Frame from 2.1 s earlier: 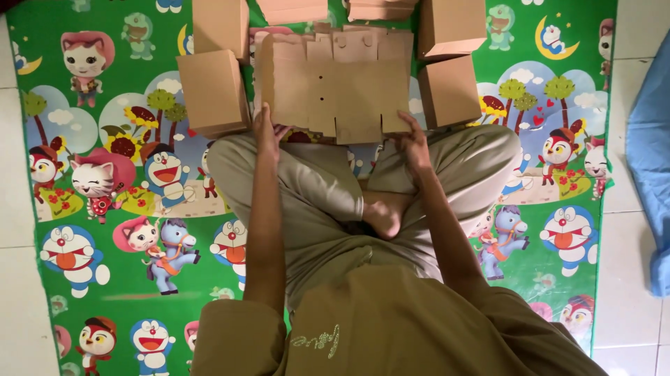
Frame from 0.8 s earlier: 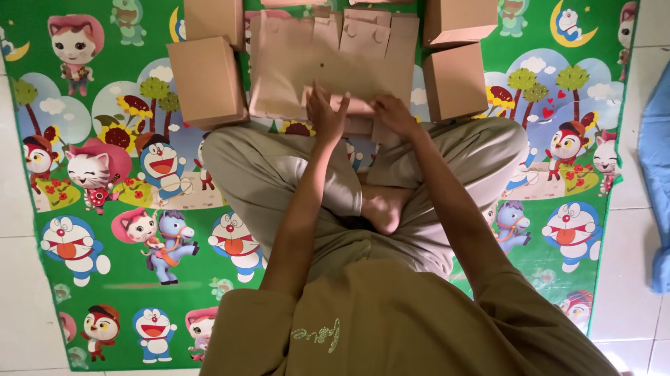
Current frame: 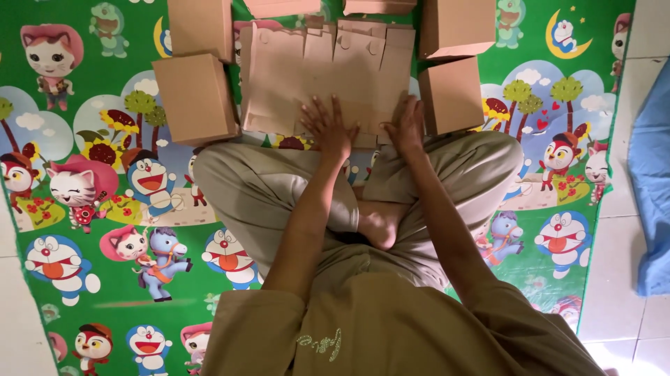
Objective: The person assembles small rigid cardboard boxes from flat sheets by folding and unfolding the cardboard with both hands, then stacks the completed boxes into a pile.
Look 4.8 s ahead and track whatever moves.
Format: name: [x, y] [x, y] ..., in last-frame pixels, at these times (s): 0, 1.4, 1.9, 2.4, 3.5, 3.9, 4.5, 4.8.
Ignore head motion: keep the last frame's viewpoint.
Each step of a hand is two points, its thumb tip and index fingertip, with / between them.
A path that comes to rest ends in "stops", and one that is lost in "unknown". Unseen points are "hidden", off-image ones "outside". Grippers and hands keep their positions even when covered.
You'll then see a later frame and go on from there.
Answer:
brown cardboard box blank: [327, 81] [336, 61] [340, 65] [339, 69] [349, 72] [337, 97] [337, 86] [336, 82]
left hand: [359, 124]/[334, 95] [274, 99]/[275, 97] [278, 95]/[278, 95] [276, 92]/[276, 91] [301, 104]/[287, 70] [367, 80]/[373, 43] [378, 45]/[375, 44] [378, 105]/[377, 85]
right hand: [377, 128]/[399, 99] [317, 127]/[316, 115] [312, 100]/[316, 89] [309, 97]/[315, 92] [404, 55]/[406, 31] [396, 88]/[405, 53] [392, 99]/[394, 77] [398, 79]/[397, 67]

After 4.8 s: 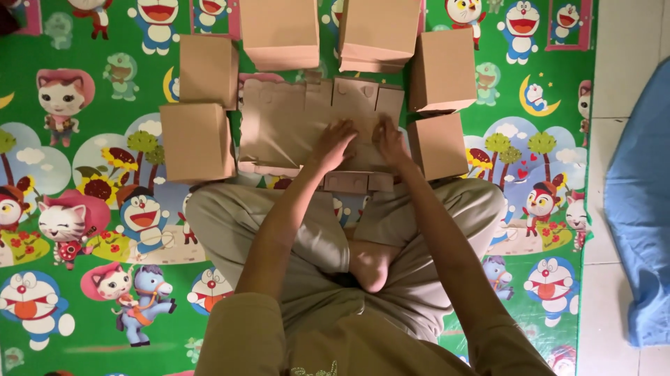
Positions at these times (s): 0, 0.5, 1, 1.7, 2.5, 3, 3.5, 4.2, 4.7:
brown cardboard box blank: [319, 127] [329, 128] [327, 119] [328, 125] [327, 126] [317, 128] [334, 129] [358, 148] [343, 162]
left hand: [358, 149]/[357, 131] [324, 122]/[315, 86] [333, 132]/[331, 106] [327, 123]/[325, 111] [295, 132]/[284, 101] [307, 139]/[293, 108] [418, 176]/[413, 165] [374, 170]/[372, 172] [365, 176]/[361, 168]
right hand: [377, 126]/[376, 116] [365, 162]/[352, 122] [373, 156]/[350, 111] [363, 129]/[334, 116] [371, 149]/[332, 117] [356, 138]/[327, 119] [367, 178]/[353, 178] [401, 179]/[404, 178] [383, 179]/[383, 177]

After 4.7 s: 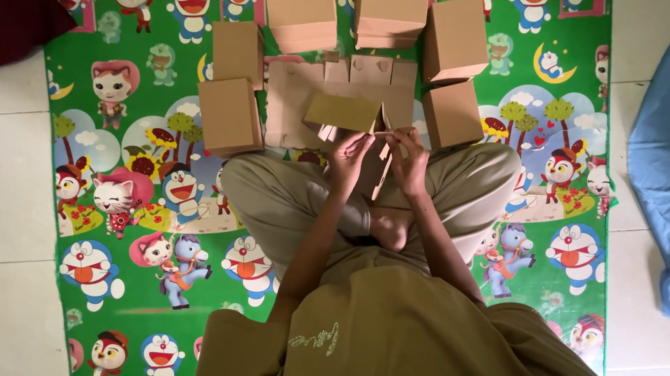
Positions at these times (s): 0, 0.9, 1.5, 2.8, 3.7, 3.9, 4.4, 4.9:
brown cardboard box blank: [348, 123] [353, 95] [352, 114] [329, 103] stops
left hand: [370, 140]/[366, 132] [402, 122]/[396, 105] [362, 167]/[366, 158] [373, 160]/[364, 150] [374, 162]/[364, 147] [370, 161]/[361, 148] [369, 160]/[363, 151] [361, 157]/[362, 151]
right hand: [385, 135]/[385, 132] [397, 121]/[400, 117] [385, 163]/[390, 159] [377, 148]/[376, 146] [374, 152]/[374, 151] [368, 155]/[371, 153] [365, 158]/[369, 155] [360, 159]/[364, 158]

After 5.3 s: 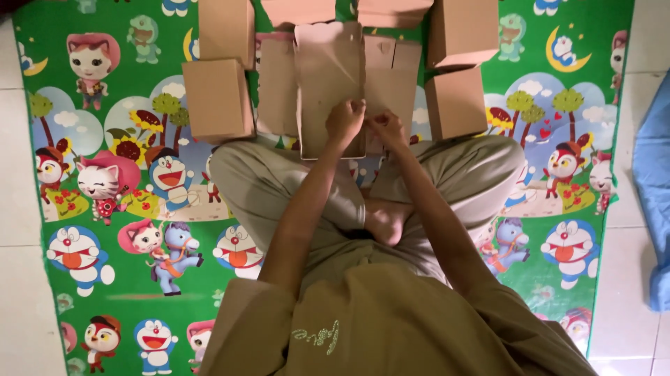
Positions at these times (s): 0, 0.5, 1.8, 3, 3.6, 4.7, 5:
brown cardboard box blank: [331, 92] [339, 96] [337, 96] [355, 94] [339, 108] stops
left hand: [363, 101]/[356, 107] [362, 110]/[364, 100] [370, 137]/[374, 122] [346, 126]/[344, 126] [359, 134]/[356, 134] [357, 141]/[360, 129] [356, 139]/[363, 130]
right hand: [364, 119]/[371, 118] [388, 125]/[388, 123] [372, 130]/[380, 126] [349, 142]/[360, 147] [372, 131]/[375, 133] [363, 137]/[371, 138] [364, 139]/[370, 135]

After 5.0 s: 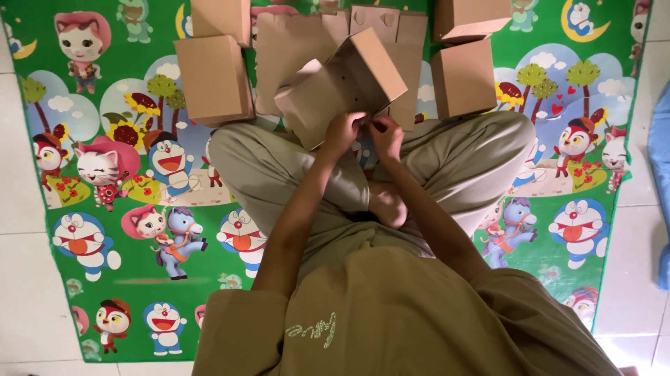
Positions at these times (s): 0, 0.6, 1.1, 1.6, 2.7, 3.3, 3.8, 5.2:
brown cardboard box blank: [341, 86] [336, 82] [349, 66] [331, 73] [355, 69] [358, 70] [358, 74] [346, 66]
left hand: [358, 121]/[364, 111] [360, 132]/[363, 108] [355, 133]/[372, 116] [301, 132]/[302, 125] [353, 125]/[347, 124] [354, 124]/[349, 115] [357, 135]/[359, 120] [377, 100]/[370, 91]
right hand: [366, 121]/[371, 117] [361, 115]/[367, 110] [389, 83]/[376, 101] [320, 137]/[327, 136] [359, 120]/[363, 122] [351, 128]/[351, 125] [356, 125]/[362, 129] [391, 97]/[393, 93]

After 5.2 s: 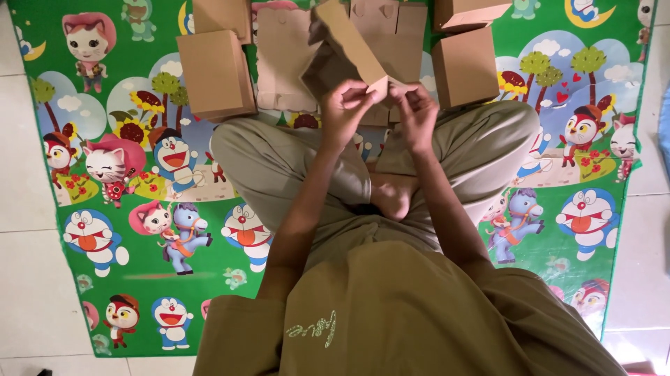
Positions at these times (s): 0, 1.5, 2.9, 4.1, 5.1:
brown cardboard box blank: [345, 61] [356, 62] [347, 73] [356, 77] outside
left hand: [377, 95]/[370, 86] [366, 86]/[367, 63] [309, 86]/[307, 72] [335, 99]/[336, 106] outside/[212, 4]
right hand: [392, 92]/[394, 87] [389, 70]/[399, 63] [398, 96]/[391, 83] [385, 91]/[391, 86] [420, 124]/[418, 111]

